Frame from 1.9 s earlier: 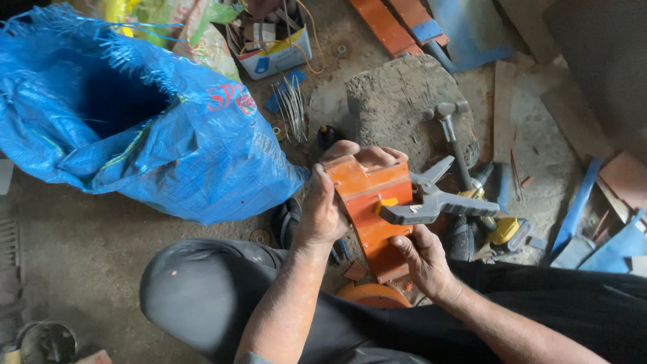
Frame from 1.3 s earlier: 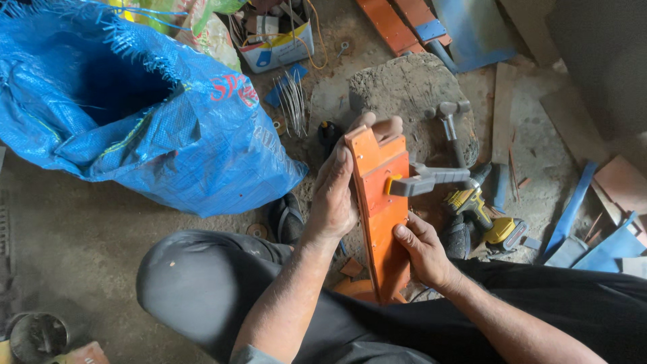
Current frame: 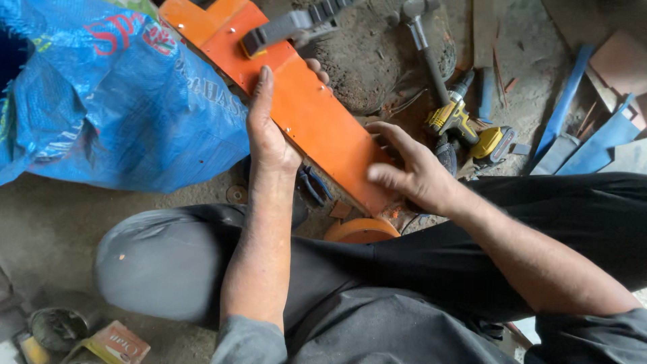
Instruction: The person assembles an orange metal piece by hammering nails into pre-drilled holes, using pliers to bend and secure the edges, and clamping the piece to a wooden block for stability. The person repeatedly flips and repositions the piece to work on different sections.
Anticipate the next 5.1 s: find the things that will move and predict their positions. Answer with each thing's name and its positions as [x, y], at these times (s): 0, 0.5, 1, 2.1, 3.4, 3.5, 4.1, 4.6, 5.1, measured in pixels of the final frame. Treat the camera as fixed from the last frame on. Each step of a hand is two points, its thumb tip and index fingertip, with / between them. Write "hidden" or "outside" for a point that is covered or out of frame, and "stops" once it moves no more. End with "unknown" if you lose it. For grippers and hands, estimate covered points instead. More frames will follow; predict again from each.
long orange metal panel: [293, 106] [274, 99] [269, 94] [280, 77] [290, 117] [296, 115] [345, 92] [367, 90] [371, 96]
gray spring clamp with yellow pads: [293, 27] [262, 31] [268, 25] outside [375, 148] [371, 160] hidden hidden hidden
flat tan board: hidden hidden hidden [275, 95] hidden hidden [299, 101] [296, 114] [303, 114]
left hand: [261, 71]/[302, 60] [238, 79]/[273, 62] [227, 73]/[265, 51] [258, 90]/[264, 41] [280, 102]/[310, 99] [271, 100]/[308, 95] [274, 98]/[296, 84] [257, 90]/[291, 67] [252, 88]/[285, 66]
right hand: [368, 175]/[367, 125] [360, 195]/[373, 119] [357, 189]/[369, 126] [363, 192]/[366, 130] [380, 159]/[386, 141] [366, 172]/[376, 138] [365, 174]/[352, 118] [399, 145]/[369, 126] [394, 156]/[365, 131]

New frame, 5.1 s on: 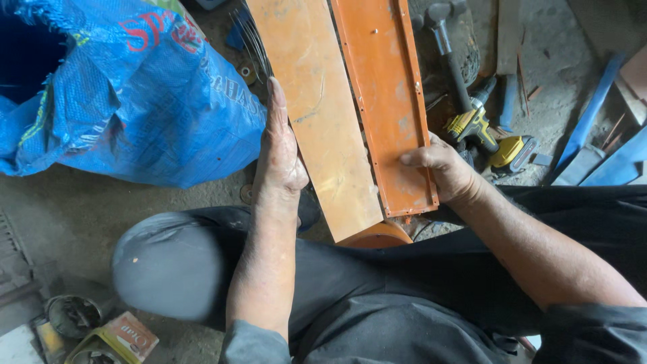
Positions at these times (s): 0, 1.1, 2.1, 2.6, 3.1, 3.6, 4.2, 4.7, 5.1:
long orange metal panel: [386, 96] [387, 71] [361, 106] [360, 105] [338, 92] [336, 101] [349, 94] [350, 95] [359, 98]
flat tan board: [315, 106] [310, 85] [321, 169] [331, 164] [310, 148] stops
ball-peen hammer: [448, 56] [448, 56] [448, 56] [448, 56] [448, 56] [459, 49] [396, 80] [399, 84] [388, 96]
left hand: [268, 86]/[302, 66] [287, 94]/[303, 83] [308, 153]/[310, 147] [307, 128]/[305, 131] [367, 119]/[316, 95] [361, 119]/[311, 101] [364, 117]/[326, 100] [346, 107]/[327, 97] [357, 109]/[338, 94]
right hand: [407, 157]/[379, 132] [395, 149]/[384, 127] [388, 128]/[387, 124] [385, 130]/[379, 125] [389, 127]/[389, 114] [459, 80]/[476, 47] [407, 99]/[412, 94] [410, 98]/[416, 94] [401, 106]/[411, 100]

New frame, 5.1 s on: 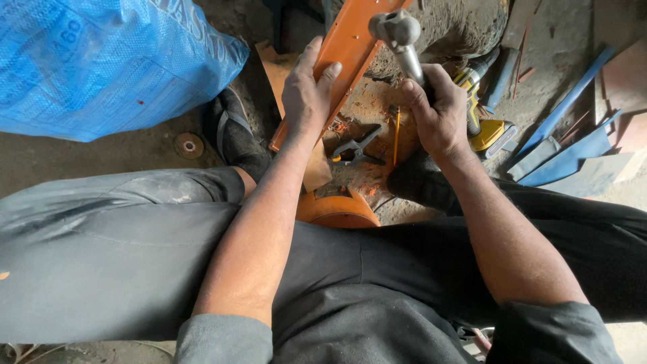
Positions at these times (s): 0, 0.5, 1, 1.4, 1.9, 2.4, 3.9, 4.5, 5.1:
long orange metal panel: [344, 53] [341, 56] [338, 59] [336, 58] [339, 56] [342, 59] [324, 80] [327, 76] [370, 53]
ball-peen hammer: [411, 67] [400, 79] [391, 74] [401, 68] [389, 72] [403, 65] [402, 65] [406, 50] [553, 18]
left hand: [339, 66]/[316, 38] [339, 65]/[319, 36] [338, 65]/[320, 35] [340, 65]/[320, 32] [338, 67]/[320, 39] [339, 70]/[321, 41] [317, 82]/[300, 61] [318, 83]/[303, 66] [339, 60]/[324, 45]
right hand: [403, 81]/[411, 75] [394, 91]/[406, 80] [391, 87]/[401, 82] [399, 82]/[402, 77] [390, 84]/[403, 83] [397, 79]/[406, 78] [395, 77]/[403, 73] [409, 64]/[410, 73] [486, 37]/[514, 21]

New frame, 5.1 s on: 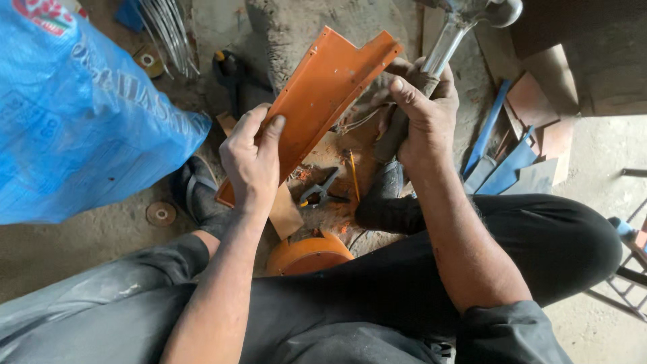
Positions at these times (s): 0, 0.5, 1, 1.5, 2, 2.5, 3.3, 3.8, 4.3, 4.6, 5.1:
long orange metal panel: [308, 106] [325, 106] [331, 95] [258, 88] [231, 91] [223, 83] [260, 131] stops
ball-peen hammer: [433, 69] [461, 69] [461, 65] [395, 106] [400, 118] [401, 114] [380, 100] [355, 114] [341, 116] [333, 115] [328, 114]
left hand: [282, 117]/[267, 106] [290, 122]/[276, 109] [292, 116]/[285, 109] [251, 98]/[231, 76] [220, 92]/[189, 65] [223, 95]/[189, 71] [290, 146]/[243, 124] [288, 141]/[234, 115] stops
right hand: [395, 84]/[417, 66] [415, 85]/[440, 56] [421, 79]/[442, 59] [375, 125]/[377, 106] [395, 132]/[384, 116] [377, 139]/[385, 112] [358, 118]/[367, 104] [341, 133]/[352, 124] [335, 125]/[343, 129] [330, 122]/[339, 127] [325, 121]/[336, 128]

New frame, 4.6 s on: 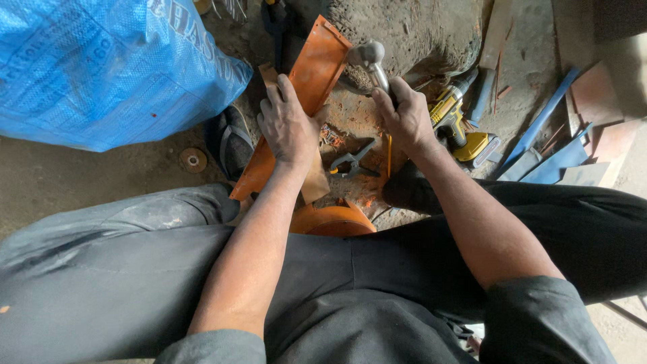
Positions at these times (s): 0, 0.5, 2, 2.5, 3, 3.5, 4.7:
long orange metal panel: [299, 99] [298, 98] [369, 75] [383, 90] [383, 80] [364, 60] [426, 99]
ball-peen hammer: [382, 83] [378, 81] [473, 30] stops
left hand: [326, 110]/[277, 73] [326, 110]/[277, 76] [355, 110]/[356, 57] [358, 88]/[372, 66] [359, 90]/[368, 69] [347, 99]/[335, 11] [327, 127]/[319, 97]
right hand: [376, 91]/[384, 98] [371, 90]/[381, 99] [384, 115]/[375, 84] [399, 116]/[386, 73] [404, 109]/[399, 62] [410, 94]/[411, 50] [593, 51]/[541, 37]

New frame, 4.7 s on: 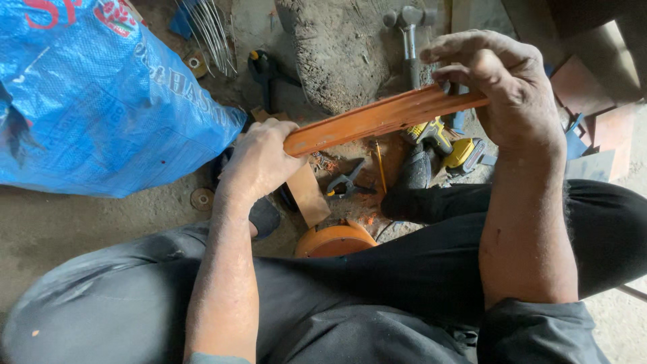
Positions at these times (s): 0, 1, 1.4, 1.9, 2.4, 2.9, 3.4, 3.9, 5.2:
long orange metal panel: [379, 118] [380, 139] [375, 139] [375, 121] [376, 116] [378, 113] [411, 95] [339, 48] [306, 77]
ball-peen hammer: [410, 57] [410, 57] [410, 57] [410, 57] [410, 57] [410, 57] [410, 57] [410, 57] [360, 108]
left hand: [305, 154]/[295, 129] [338, 185]/[351, 192] [304, 164]/[320, 153] [319, 148]/[358, 159] [330, 143]/[372, 160] [328, 139]/[373, 159] [351, 168]/[364, 137] [345, 130]/[298, 91] [320, 124]/[276, 101]
right hand: [490, 61]/[453, 55] [482, 58]/[484, 31] [501, 47]/[492, 18] [445, 91]/[445, 23] [417, 108]/[413, 82] [417, 101]/[408, 66] [418, 104]/[403, 38] [397, 75]/[413, 54] [359, 114]/[368, 117]

